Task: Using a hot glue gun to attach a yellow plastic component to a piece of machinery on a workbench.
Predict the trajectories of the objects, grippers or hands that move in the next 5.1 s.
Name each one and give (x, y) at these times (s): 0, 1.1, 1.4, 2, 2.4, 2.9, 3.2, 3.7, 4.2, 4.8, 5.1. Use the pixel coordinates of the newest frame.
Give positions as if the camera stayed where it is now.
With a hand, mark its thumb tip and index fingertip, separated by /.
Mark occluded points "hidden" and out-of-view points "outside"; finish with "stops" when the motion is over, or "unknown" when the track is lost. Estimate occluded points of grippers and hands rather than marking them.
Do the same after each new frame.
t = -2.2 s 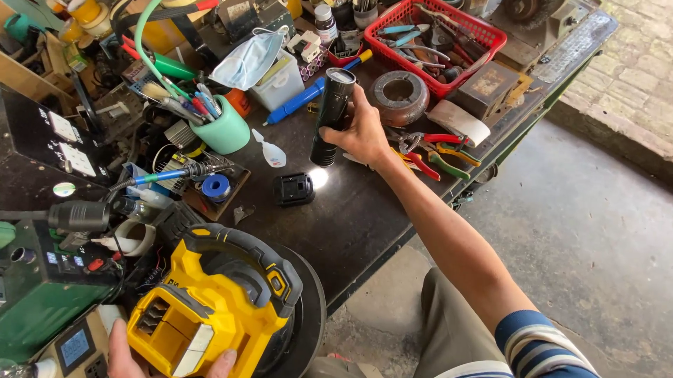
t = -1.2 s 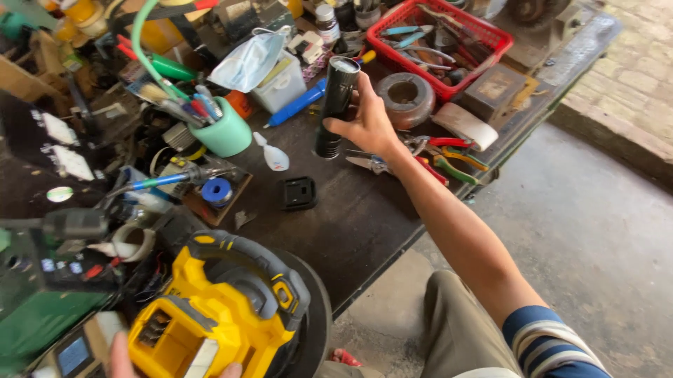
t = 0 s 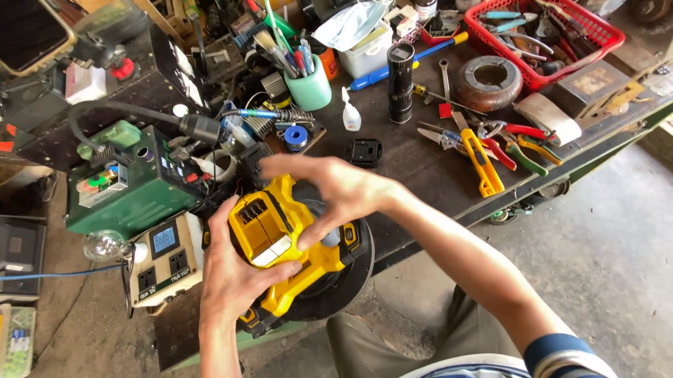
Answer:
left hand: (296, 265)/(233, 199) (296, 261)/(257, 232) (294, 263)/(256, 244) (292, 259)/(254, 246) (291, 260)/(253, 251) (293, 257)/(261, 247) (303, 256)/(276, 258) (298, 258)/(249, 231) (296, 258)/(239, 203) (290, 261)/(238, 205) (290, 261)/(242, 201)
right hand: (304, 243)/(268, 162) (299, 251)/(259, 201) (300, 254)/(274, 222) (299, 252)/(281, 219) (302, 249)/(281, 220) (297, 253)/(280, 230) (299, 258)/(288, 236) (304, 260)/(259, 215) (296, 262)/(246, 197) (298, 255)/(244, 195) (298, 262)/(240, 197)

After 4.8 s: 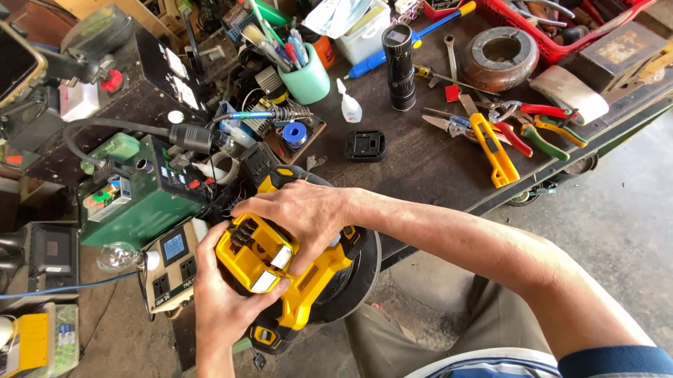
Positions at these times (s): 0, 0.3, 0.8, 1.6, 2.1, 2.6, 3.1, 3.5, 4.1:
yellow plastic housing half: (244, 264) (242, 263) (250, 264) (255, 270) (208, 314) outside (518, 370) outside outside
yellow plastic housing half: (269, 240) (269, 238) (272, 233) (291, 214) (378, 231) (517, 377) outside outside outside
left hand: (283, 281)/(228, 224) (283, 282)/(231, 220) (284, 281)/(245, 223) (287, 284)/(248, 228) (268, 300)/(230, 264) outside/(434, 338) outside/(510, 329) outside/(509, 330) outside/(531, 337)
right hand: (292, 273)/(233, 213) (293, 280)/(230, 215) (293, 277)/(236, 212) (312, 258)/(250, 194) (375, 293)/(338, 193) outside/(481, 327) outside/(548, 336) outside/(580, 343) outside/(589, 356)

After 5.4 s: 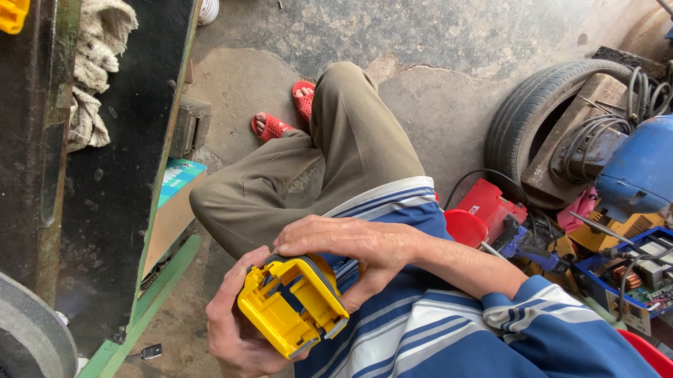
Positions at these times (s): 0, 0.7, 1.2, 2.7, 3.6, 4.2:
yellow plastic housing half: (273, 317) (275, 319) (256, 335) (236, 343) (269, 344) (273, 344)
yellow plastic housing half: (314, 294) (314, 291) (313, 303) (308, 307) (317, 311) (321, 313)
left hand: (312, 351)/(239, 267) (312, 354)/(242, 271) (309, 355)/(226, 289) (265, 311)/(205, 292) (299, 361)/(233, 294) (300, 341)/(236, 297)
right hand: (345, 314)/(286, 252) (341, 314)/(285, 253) (345, 327)/(285, 264) (352, 334)/(278, 257) (353, 328)/(285, 266) (356, 327)/(289, 276)

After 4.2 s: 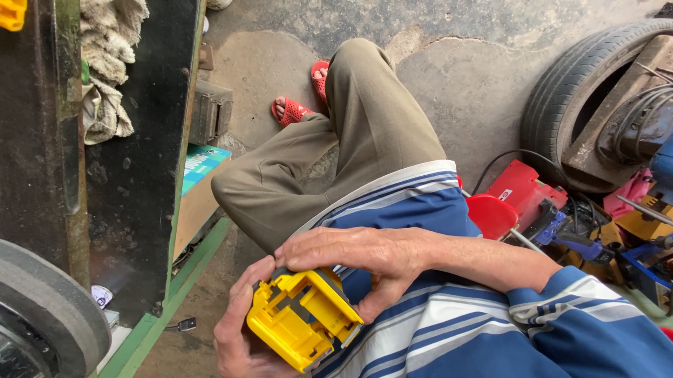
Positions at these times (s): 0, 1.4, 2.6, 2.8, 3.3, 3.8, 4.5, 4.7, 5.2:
yellow plastic housing half: (280, 332) (299, 336) stops
yellow plastic housing half: (326, 305) (338, 310) (341, 302) (342, 301) (345, 304) (346, 306) (352, 308) (353, 305) (353, 302)
left hand: (306, 330)/(245, 285) (324, 338)/(264, 292) (319, 325)/(263, 287) (319, 327)/(263, 283) (333, 330)/(267, 288) (336, 340)/(268, 293) (287, 318)/(278, 288) (261, 304)/(284, 279) (279, 313)/(275, 285)
right hand: (361, 320)/(295, 266) (364, 319)/(310, 276) (366, 311)/(309, 262) (369, 312)/(311, 263) (368, 312)/(314, 266) (369, 314)/(317, 274) (371, 314)/(321, 274) stops

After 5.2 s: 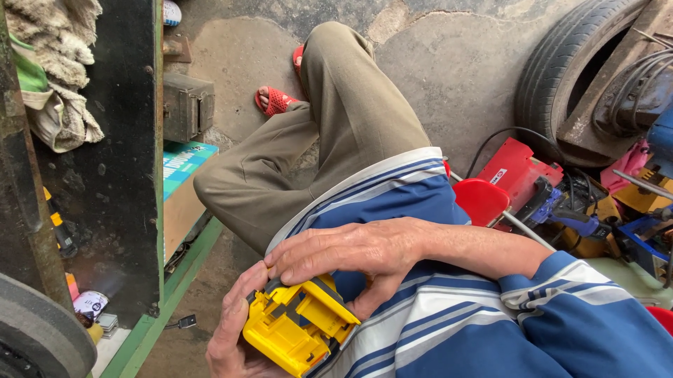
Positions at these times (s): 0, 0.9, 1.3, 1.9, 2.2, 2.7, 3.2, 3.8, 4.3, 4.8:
yellow plastic housing half: (278, 338) (280, 322) (279, 326) (281, 325) (281, 327) (283, 331) (279, 327) (238, 282) (258, 310) (274, 298)
yellow plastic housing half: (323, 311) (318, 301) (320, 296) (317, 304) (316, 306) (316, 313) (311, 306) (247, 259) (270, 282) (265, 276)
left hand: (255, 321)/(249, 293) (312, 331)/(244, 285) (314, 332)/(240, 293) (315, 324)/(246, 291) (323, 327)/(238, 291) (320, 330)/(248, 286) (315, 331)/(233, 287) (271, 293)/(209, 251) (292, 329)/(234, 272) (305, 299)/(238, 274)
right hand: (344, 319)/(288, 280) (342, 313)/(284, 267) (342, 310)/(288, 262) (336, 310)/(285, 269) (332, 308)/(284, 270) (330, 309)/(282, 281) (330, 309)/(270, 270) (296, 304)/(257, 241) (300, 310)/(245, 258) (307, 295)/(247, 255)

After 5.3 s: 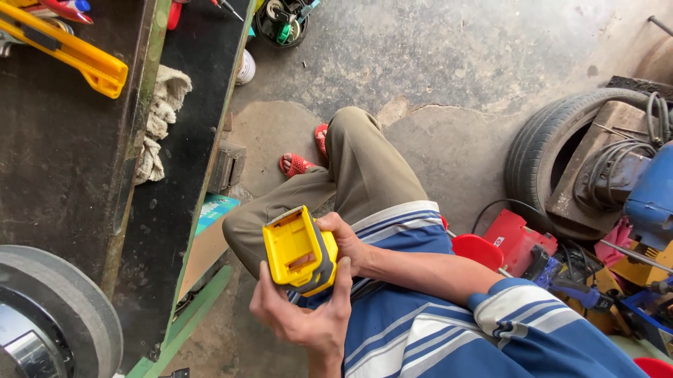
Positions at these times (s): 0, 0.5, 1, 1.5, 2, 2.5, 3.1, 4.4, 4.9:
yellow plastic housing half: (289, 255) (278, 251) (268, 259) (259, 273) (291, 305) (271, 298) (265, 270) (314, 282) (321, 286)
yellow plastic housing half: (312, 247) (296, 242) (292, 269) (282, 285) (276, 286) (272, 274) (286, 280) (341, 273) (348, 276)
left hand: (343, 262)/(261, 267) (322, 242)/(250, 250) (297, 290)/(249, 255) (270, 304)/(249, 268) (297, 322)/(257, 278) (296, 295)/(266, 251) (280, 296)/(244, 266) (367, 305)/(288, 289) (378, 310)/(299, 297)
right hand: (313, 229)/(289, 246) (308, 223)/(277, 250) (307, 267)/(279, 238) (302, 290)/(268, 251) (304, 322)/(272, 270) (265, 320)/(274, 261) (291, 292)/(265, 244) (342, 236)/(288, 252) (348, 244)/(289, 255)

